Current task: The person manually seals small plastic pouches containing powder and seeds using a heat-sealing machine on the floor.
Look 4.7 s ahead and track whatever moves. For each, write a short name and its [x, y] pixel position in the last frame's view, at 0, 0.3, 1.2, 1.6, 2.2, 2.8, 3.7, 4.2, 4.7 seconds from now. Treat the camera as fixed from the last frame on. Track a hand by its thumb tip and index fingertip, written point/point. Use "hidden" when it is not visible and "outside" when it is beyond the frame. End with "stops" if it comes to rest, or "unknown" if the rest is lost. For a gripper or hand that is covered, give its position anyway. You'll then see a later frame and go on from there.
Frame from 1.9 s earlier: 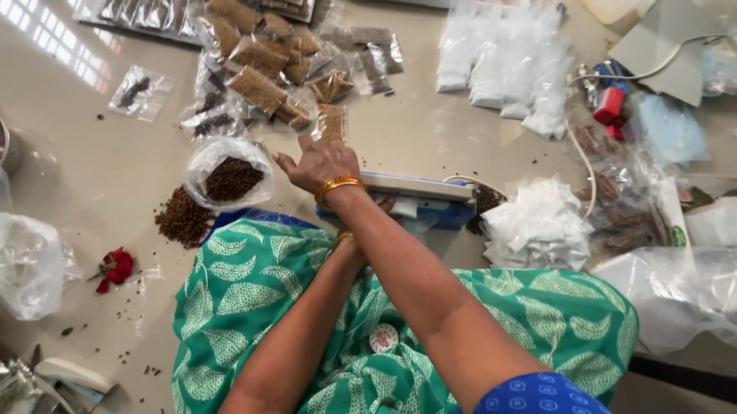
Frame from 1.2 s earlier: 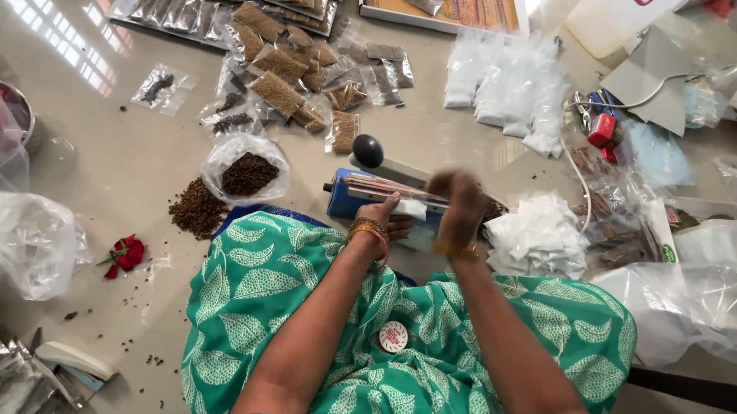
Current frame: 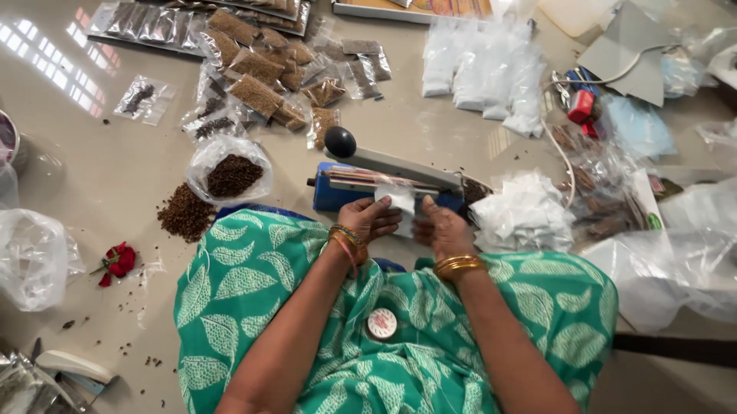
small clear pouch of white powder: [396, 198] [394, 215] [415, 216] [404, 207] [394, 210] [388, 211] [390, 211] [384, 213] [384, 202]
left hand: [386, 198]/[389, 204] [394, 213]/[394, 219] [391, 219]/[383, 209] [316, 142]/[297, 145] [321, 160]/[316, 163] [393, 222]/[393, 214] [377, 196]/[383, 196] [373, 196]/[375, 198] [373, 187]/[363, 197]
right hand: [430, 200]/[424, 214] [415, 215]/[413, 222] [434, 213]/[436, 219] [441, 217]/[444, 202] [412, 219]/[407, 218] [413, 195]/[408, 192] [407, 201]/[408, 201] [396, 199]/[400, 200] [395, 192]/[398, 195]

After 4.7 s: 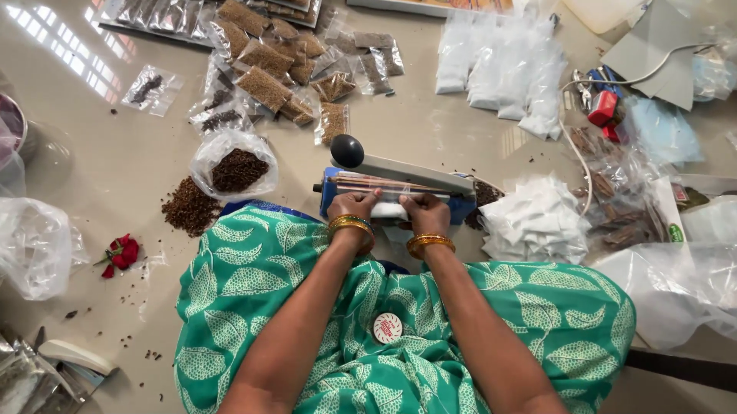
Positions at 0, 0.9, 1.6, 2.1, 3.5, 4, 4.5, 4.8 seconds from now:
small clear pouch of white powder: [389, 207] [389, 204] [402, 206] [392, 204] [387, 202] [394, 205] [405, 220] [402, 225]
left hand: [378, 191]/[367, 201] [388, 202]/[388, 207] [381, 208]/[387, 214] [380, 203]/[391, 207] [357, 180]/[383, 201] [380, 189]/[390, 202] [396, 224]/[400, 215] [396, 224]/[399, 222]
right hand: [401, 197]/[404, 201] [432, 190]/[431, 199] [263, 160]/[282, 121] [263, 158]/[286, 126] [391, 213]/[397, 199] [414, 210]/[419, 204] [422, 221]/[422, 221] [419, 223]/[418, 229]

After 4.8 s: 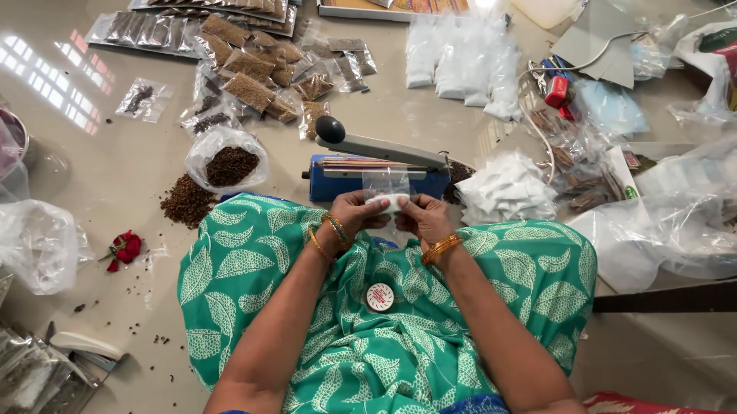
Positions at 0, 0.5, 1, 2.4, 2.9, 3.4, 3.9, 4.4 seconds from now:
left hand: [382, 201]/[384, 200] [387, 209]/[385, 205] [387, 209]/[386, 203] [410, 169]/[407, 131] [456, 158]/[420, 108] [530, 112]/[523, 75] [514, 95]/[512, 90] [467, 199]/[443, 209]
right hand: [402, 198]/[402, 204] [398, 206]/[394, 209] [396, 207]/[394, 206] [407, 103]/[426, 65] [605, 50]/[582, 37] [616, 60]/[594, 39] [604, 60]/[582, 40] [607, 58]/[586, 38]

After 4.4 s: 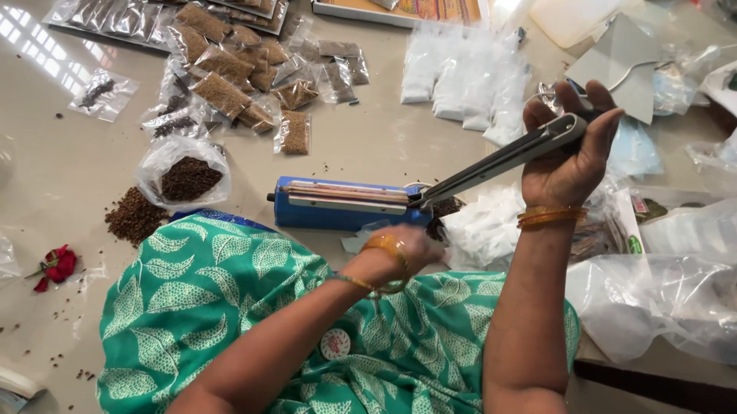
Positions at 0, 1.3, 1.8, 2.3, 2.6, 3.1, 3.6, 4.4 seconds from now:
small clear pouch of white powder: [364, 236] [364, 236] [364, 236] [364, 236] [364, 245] [352, 246] [345, 235] [355, 249]
left hand: [447, 251]/[420, 256] [433, 259]/[419, 226] [324, 363]/[350, 310] [329, 265]/[328, 254] [361, 246]/[358, 220] [353, 243]/[361, 221] [354, 245]/[363, 231] [358, 251]/[368, 239]
right hand: [622, 117]/[600, 88] [612, 115]/[586, 86] [295, 142]/[296, 118] [374, 180]/[380, 175] [376, 250]/[373, 232] [369, 224]/[366, 222] [372, 214]/[363, 213] [382, 233]/[370, 212]

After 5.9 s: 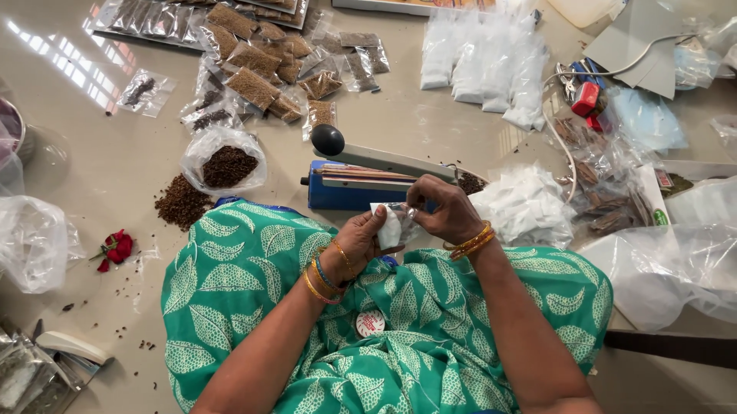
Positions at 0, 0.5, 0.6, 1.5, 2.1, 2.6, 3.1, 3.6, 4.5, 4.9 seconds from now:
blue heat sealer with grey lever: [382, 181] [382, 181] [382, 181] [382, 181] [382, 181] [382, 181] [382, 181] [382, 181] [382, 181] [389, 197]
small clear pouch of white powder: [391, 224] [391, 211] [385, 208] [364, 201] [389, 197] [393, 208] [388, 210] [385, 207] [387, 201] [400, 211]
left hand: [380, 208]/[399, 217] [370, 198]/[395, 203] [363, 195]/[389, 195] [373, 202]/[370, 182] [367, 186]/[374, 181] [373, 186]/[384, 187] [377, 191]/[381, 194] [371, 189]/[366, 200] [378, 196]/[380, 203] [364, 194]/[376, 199]
right hand: [410, 213]/[411, 201] [450, 181]/[456, 173] [422, 200]/[424, 182] [395, 199]/[391, 197] [413, 189]/[411, 189] [416, 192]/[415, 191] [405, 195]/[404, 200] [399, 194]/[402, 200] [394, 156]/[397, 155] [270, 164]/[289, 141]

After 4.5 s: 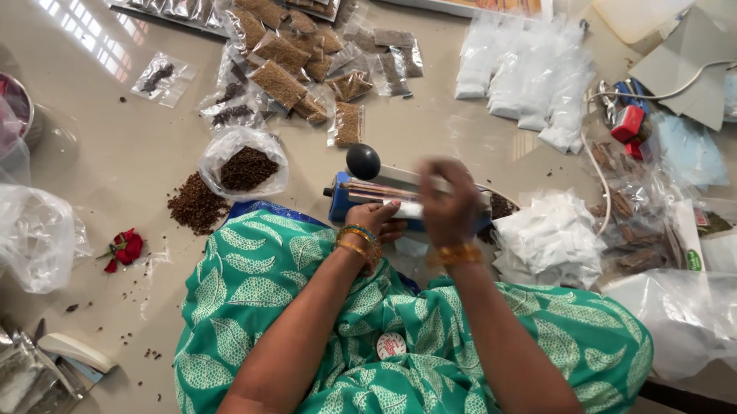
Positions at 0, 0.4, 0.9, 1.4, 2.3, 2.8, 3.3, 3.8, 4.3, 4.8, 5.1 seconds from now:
small clear pouch of white powder: [404, 209] [416, 219] [406, 210] [411, 211] [421, 213] [408, 209] [408, 214] [408, 239] [410, 243] [419, 246] [548, 228]
left hand: [395, 204]/[396, 210] [379, 199]/[391, 204] [368, 201]/[387, 198] [381, 198]/[388, 205] [371, 185]/[386, 201] [393, 200]/[395, 207] [393, 217]/[396, 218] [392, 225]/[398, 233] [410, 250]/[408, 240] [411, 247]/[407, 238] [395, 237]/[392, 219]
right hand: [421, 169]/[424, 167] [288, 168]/[308, 143] [293, 156]/[320, 152] [380, 170]/[376, 138] [380, 223]/[387, 197] [442, 221]/[446, 228] [427, 218]/[425, 218] [434, 241]/[426, 242] [418, 250]/[417, 250] [432, 244]/[438, 252] [525, 231]/[541, 227]

